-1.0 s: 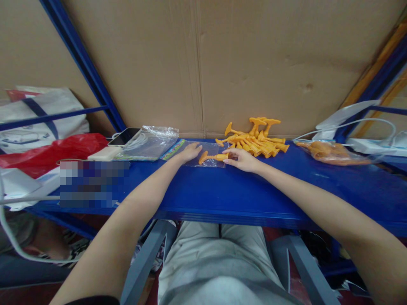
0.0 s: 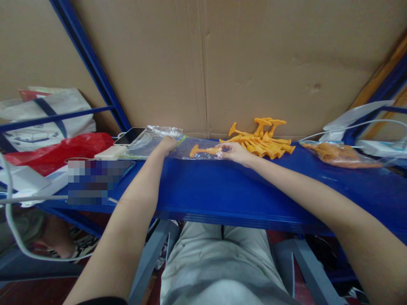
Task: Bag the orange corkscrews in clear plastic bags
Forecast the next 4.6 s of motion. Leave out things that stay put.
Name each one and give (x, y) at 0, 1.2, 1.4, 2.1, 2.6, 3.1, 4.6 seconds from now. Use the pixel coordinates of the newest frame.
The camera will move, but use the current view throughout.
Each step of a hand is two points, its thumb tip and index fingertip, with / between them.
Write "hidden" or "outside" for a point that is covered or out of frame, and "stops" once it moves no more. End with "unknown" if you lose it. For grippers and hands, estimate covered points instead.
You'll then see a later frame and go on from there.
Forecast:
clear plastic bag: (196, 150) (195, 151) (193, 151) (196, 154) (197, 154) (201, 154) (204, 156)
orange corkscrew: (204, 152) (192, 156) (188, 152) (183, 157) (185, 159) (189, 159) (189, 159)
orange corkscrew: (239, 132) (239, 132) (239, 132) (239, 132) (239, 132) (239, 132) (230, 127)
right hand: (214, 156)/(213, 149) (203, 158)/(205, 152) (197, 156)/(202, 149) (195, 163)/(192, 157) (193, 165)/(189, 159) (210, 147)/(205, 148) (226, 129)/(224, 127)

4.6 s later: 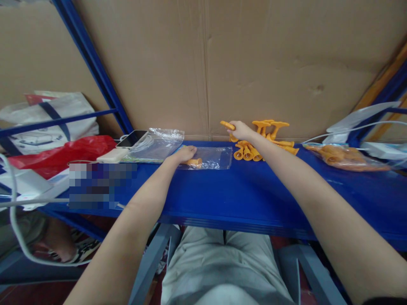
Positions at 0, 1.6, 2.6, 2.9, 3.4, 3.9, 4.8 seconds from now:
orange corkscrew: (231, 130) (204, 152) (202, 152) (200, 152) stops
left hand: (195, 148)/(197, 150) (197, 147)/(198, 150) (189, 140)/(192, 143) (190, 139)/(194, 142) (195, 143)/(197, 146) (198, 149)/(200, 149) (198, 149)/(201, 150)
right hand: (228, 131)/(225, 129) (205, 150)/(201, 147) (207, 156)/(212, 156) (205, 157)/(208, 154) (208, 158)/(205, 147) (210, 158)/(204, 152) (224, 151)/(222, 155)

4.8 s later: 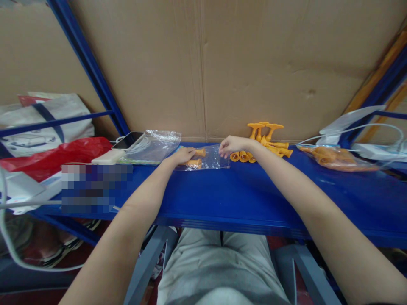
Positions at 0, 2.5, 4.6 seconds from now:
orange corkscrew: (237, 155) (229, 138) (223, 154)
left hand: (195, 151)/(198, 152) (197, 150)/(198, 152) (204, 155)/(203, 158)
right hand: (221, 153)/(219, 156) (231, 144)/(230, 144) (230, 157)/(229, 158)

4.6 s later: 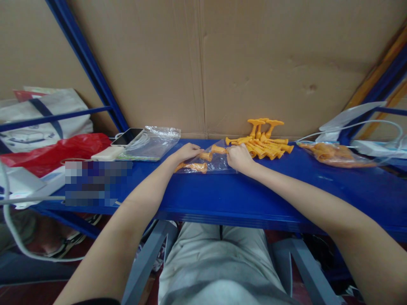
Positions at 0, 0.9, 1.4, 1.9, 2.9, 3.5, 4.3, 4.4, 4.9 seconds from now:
orange corkscrew: (222, 151) (213, 152) (209, 153) (208, 153) (205, 151) stops
left hand: (204, 151)/(203, 155) (197, 141)/(199, 142) (195, 142)/(195, 143) (193, 138)/(194, 143) (196, 142)/(197, 144) (205, 147)/(203, 142) (199, 146)/(200, 145) (200, 147)/(200, 148) (204, 151)/(198, 154)
right hand: (229, 154)/(228, 155) (222, 156)/(218, 154) (222, 157)/(213, 156) (220, 156)/(218, 155) (216, 161)/(211, 155) (232, 150)/(230, 149) (239, 143)/(239, 137) (240, 138)/(241, 131) (235, 141)/(239, 131)

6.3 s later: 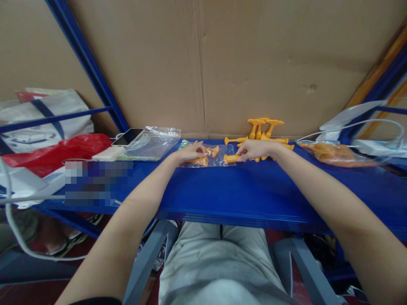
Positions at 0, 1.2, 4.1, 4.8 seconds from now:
orange corkscrew: (235, 158) (221, 152) (207, 151) (207, 151)
left hand: (207, 155)/(203, 155) (199, 146)/(201, 144) (189, 143)/(191, 143) (189, 144)/(192, 143)
right hand: (238, 163)/(238, 163) (224, 156)/(226, 158) (240, 149)/(238, 146) (243, 148)/(237, 151)

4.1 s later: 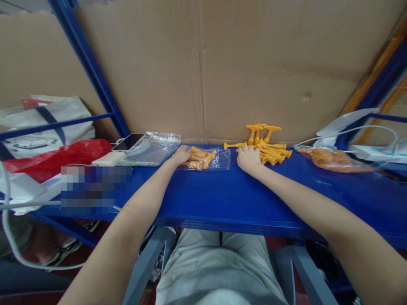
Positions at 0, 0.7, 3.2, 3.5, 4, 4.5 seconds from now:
orange corkscrew: hidden (246, 150) (225, 162) (224, 159) (219, 160) (213, 163)
right hand: (239, 154)/(237, 151) (242, 153)/(237, 156) (225, 159)/(229, 159) (224, 156)/(228, 157) (221, 157)/(221, 156) (213, 159)/(221, 166)

